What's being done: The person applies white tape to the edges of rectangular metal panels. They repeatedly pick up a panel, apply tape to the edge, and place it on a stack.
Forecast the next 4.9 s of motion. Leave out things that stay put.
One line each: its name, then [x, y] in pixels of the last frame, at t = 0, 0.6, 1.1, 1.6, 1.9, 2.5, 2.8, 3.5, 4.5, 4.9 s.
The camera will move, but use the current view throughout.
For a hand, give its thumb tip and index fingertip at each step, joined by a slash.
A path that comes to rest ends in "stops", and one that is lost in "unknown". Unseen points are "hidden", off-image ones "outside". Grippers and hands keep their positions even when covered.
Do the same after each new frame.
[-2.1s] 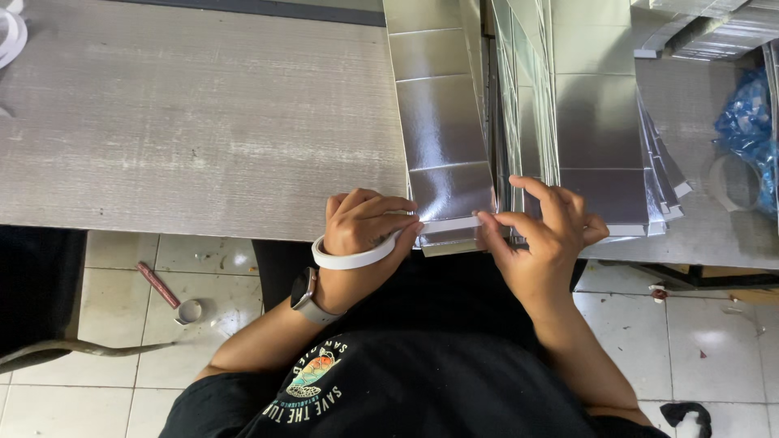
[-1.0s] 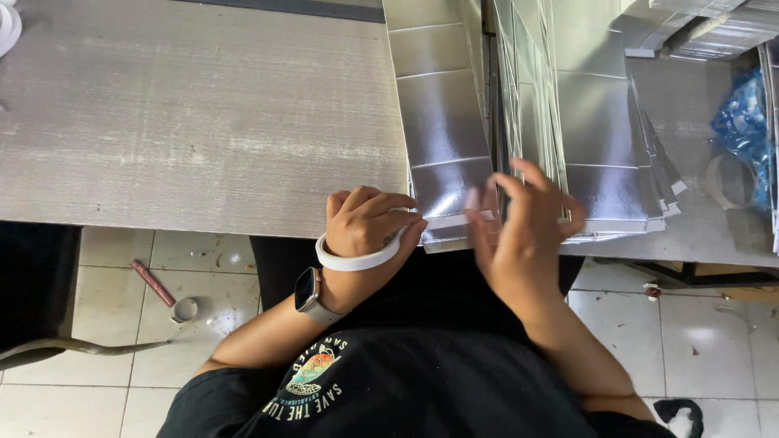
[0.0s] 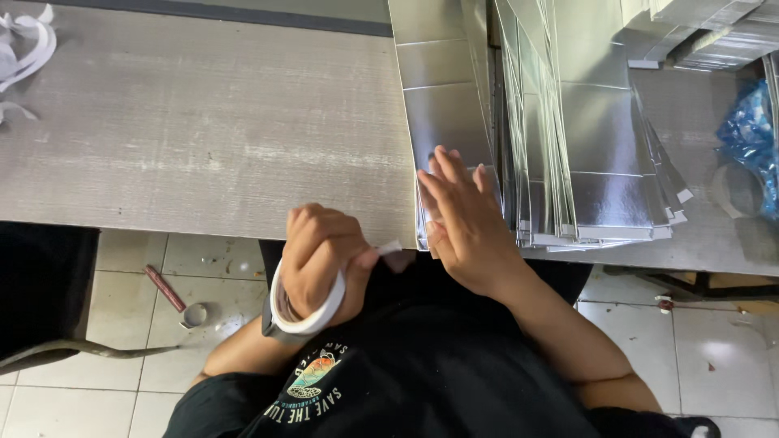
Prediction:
roll of white tape: [307, 302] [344, 291] [343, 283] [359, 281] [360, 278] [359, 277] [364, 282] [355, 276] [371, 276] [377, 283]
silver rectangular panel: [442, 112] [442, 119] [435, 127] [441, 125] [442, 126] [459, 129] [456, 125] [454, 125] [583, 108] [594, 107]
left hand: [375, 253]/[367, 255] [418, 255]/[406, 258] [416, 250]/[406, 247] [450, 285]/[429, 247] [447, 281]/[430, 243] [445, 280]/[418, 235] [442, 274]/[425, 240] [422, 292]/[391, 245] [447, 261]/[439, 248] [450, 267]/[448, 259]
right hand: [433, 225]/[420, 171] [456, 255]/[456, 221] [448, 272]/[442, 218] [439, 260]/[443, 222] [446, 265]/[449, 226] [456, 275]/[466, 224] [458, 270]/[460, 218] [443, 269]/[461, 212] [611, 222]/[588, 197] [454, 273]/[457, 250]

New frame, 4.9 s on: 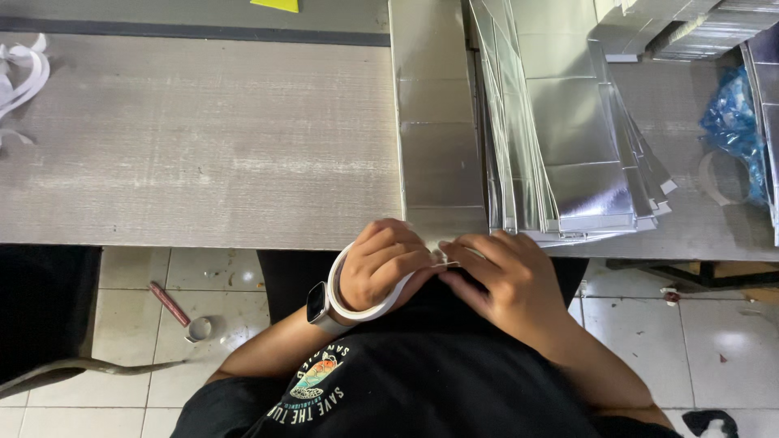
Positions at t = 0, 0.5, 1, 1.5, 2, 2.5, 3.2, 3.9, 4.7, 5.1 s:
roll of white tape: [366, 285] [359, 267] [358, 266] [359, 269] [370, 271] [354, 259] [355, 257] [357, 260] [344, 269] [297, 309]
silver rectangular panel: [436, 134] [478, 123] [446, 122] [435, 117] stops
left hand: [437, 266]/[435, 259] [434, 248]/[402, 215] [412, 237]/[400, 214] [421, 236]/[411, 218] [443, 278]/[444, 242] [420, 230]/[417, 230] [416, 227]/[413, 230] [417, 231]/[413, 235] [404, 233]/[392, 239] [358, 259]/[351, 266]
right hand: [443, 273]/[445, 250] [490, 243]/[540, 191] [467, 245]/[483, 195] [458, 244]/[465, 197] [464, 247]/[469, 247] [473, 222]/[492, 242] [471, 221]/[485, 238] [489, 222]/[510, 221] [413, 231]/[395, 177] [409, 234]/[411, 177]

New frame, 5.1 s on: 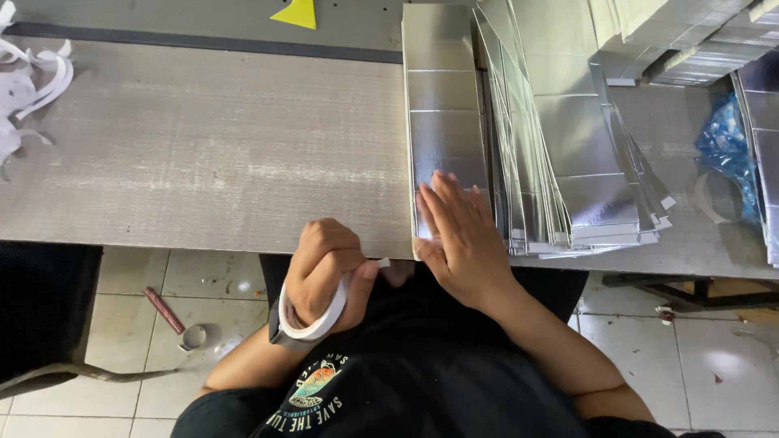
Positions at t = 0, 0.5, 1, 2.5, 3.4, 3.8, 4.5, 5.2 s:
roll of white tape: [313, 309] [350, 301] [357, 293] [353, 279] [364, 275] [368, 283] [366, 262] [366, 263]
silver rectangular panel: [444, 129] [510, 126] [577, 120] stops
silver rectangular panel: hidden [444, 145] [444, 145] [489, 135] [439, 128] [446, 129] stops
left hand: [373, 262]/[366, 270] [423, 271]/[409, 274] [433, 273]/[419, 262] [420, 250]/[408, 238] [433, 251]/[417, 225] [444, 269]/[436, 246] [429, 241]/[426, 233] [424, 236]/[419, 241]
right hand: [417, 243]/[421, 188] [555, 248]/[564, 249] [589, 239]/[566, 213] [526, 233]/[574, 199] [479, 244]/[486, 211] [464, 254]/[469, 234] [490, 226]/[505, 250] [481, 228]/[498, 247]

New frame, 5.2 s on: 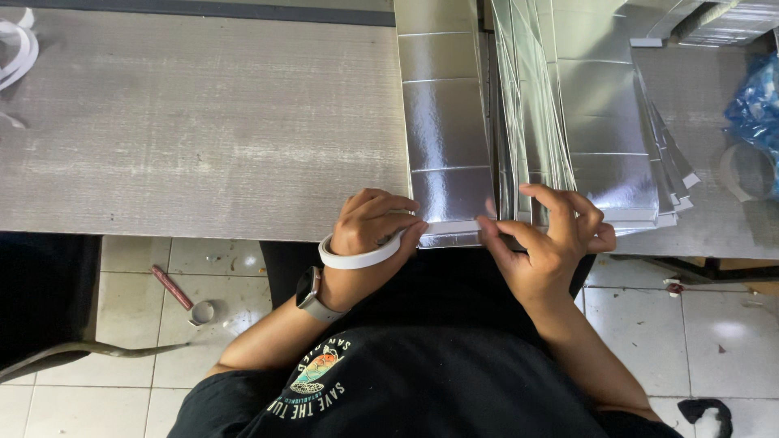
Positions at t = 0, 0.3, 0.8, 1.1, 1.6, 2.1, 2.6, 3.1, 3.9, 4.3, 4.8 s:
roll of white tape: [360, 252] [360, 252] [360, 253] [362, 257] [345, 253] [294, 297] [332, 289] [345, 274] [346, 263] [354, 262] [366, 272]
silver rectangular panel: [444, 106] [444, 106] [444, 106] [443, 105] [440, 105] [440, 104] [578, 88] [596, 90] stops
silver rectangular panel: hidden hidden hidden hidden hidden hidden [440, 117] [440, 117] [486, 102] [449, 107] [439, 109]
left hand: [423, 222]/[417, 227] [422, 224]/[417, 228] [422, 224]/[417, 228] [422, 229]/[419, 228] [402, 224]/[398, 225] [363, 246]/[358, 251] [401, 248]/[394, 253] [416, 244]/[411, 237] [426, 239]/[404, 215] [429, 236]/[410, 213] [450, 263]/[437, 237]
right hand: [484, 212]/[502, 232] [484, 213]/[501, 231] [485, 215]/[519, 241] [471, 223]/[484, 190] [420, 222]/[401, 171] [403, 249]/[417, 179] [568, 226]/[563, 238] [484, 238]/[483, 217] [520, 222]/[568, 180] [477, 229]/[471, 202] [451, 242]/[458, 235]

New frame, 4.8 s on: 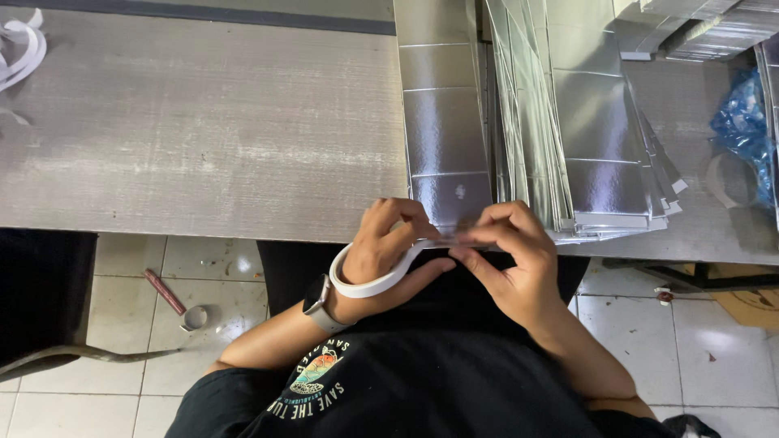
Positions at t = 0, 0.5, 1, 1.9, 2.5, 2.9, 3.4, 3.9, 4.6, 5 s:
roll of white tape: [369, 270] [361, 252] [359, 253] [358, 253] [358, 252] [353, 275] [322, 287] [336, 276] [343, 276] [349, 265]
silver rectangular panel: [442, 113] [444, 112] [444, 113] [443, 113] [441, 113] [440, 112] [438, 128] [592, 101] stops
silver rectangular panel: hidden hidden hidden hidden hidden hidden hidden [446, 122] [441, 120] [474, 108]
left hand: [451, 262]/[439, 236] [427, 232]/[424, 222] [422, 228]/[420, 228] [419, 229]/[417, 232] [418, 244]/[418, 228] [416, 238]/[405, 244] [395, 247]/[383, 250] [405, 240]/[397, 246] [418, 250]/[407, 246] [419, 235]/[406, 222]
right hand: [452, 242]/[458, 235] [493, 219]/[510, 232] [486, 219]/[503, 233] [486, 223]/[510, 239] [424, 226]/[406, 176] [422, 232]/[397, 181] [457, 254]/[437, 235] [606, 228]/[574, 193] [434, 246]/[441, 220] [489, 225]/[515, 180]

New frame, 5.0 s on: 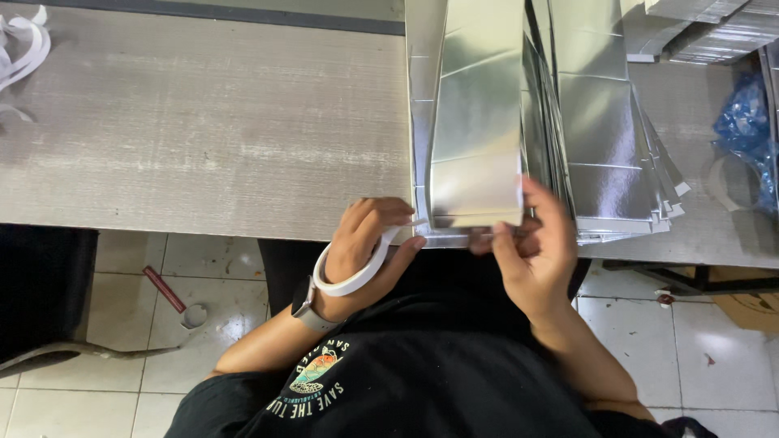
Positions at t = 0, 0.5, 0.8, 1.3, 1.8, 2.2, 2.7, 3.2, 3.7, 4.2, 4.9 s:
roll of white tape: [352, 265] [360, 263] [363, 265] [366, 257] [361, 259] [361, 257] [361, 258] [361, 260] [355, 262] [321, 289] [348, 287]
silver rectangular panel: [478, 109] [445, 110] [442, 112] [441, 113] [443, 113] [442, 112] [442, 112] [440, 111] [440, 113] [440, 122] [596, 107]
left hand: [422, 236]/[409, 223] [427, 233]/[416, 221] [433, 243]/[423, 231] [440, 252]/[430, 208] [426, 230]/[423, 231] [424, 230]/[419, 232] [423, 228]/[419, 232] [423, 235]/[418, 233] [417, 233]/[405, 236] [399, 265]/[388, 263] [426, 269]/[414, 269]
right hand: [492, 227]/[518, 182] [484, 227]/[484, 187] [478, 231]/[482, 205] [507, 221]/[511, 229] [488, 216]/[506, 230] [490, 216]/[506, 228] [487, 216]/[506, 232] [453, 221]/[464, 183] [424, 230]/[412, 180] [402, 263]/[423, 195] [600, 243]/[580, 196]

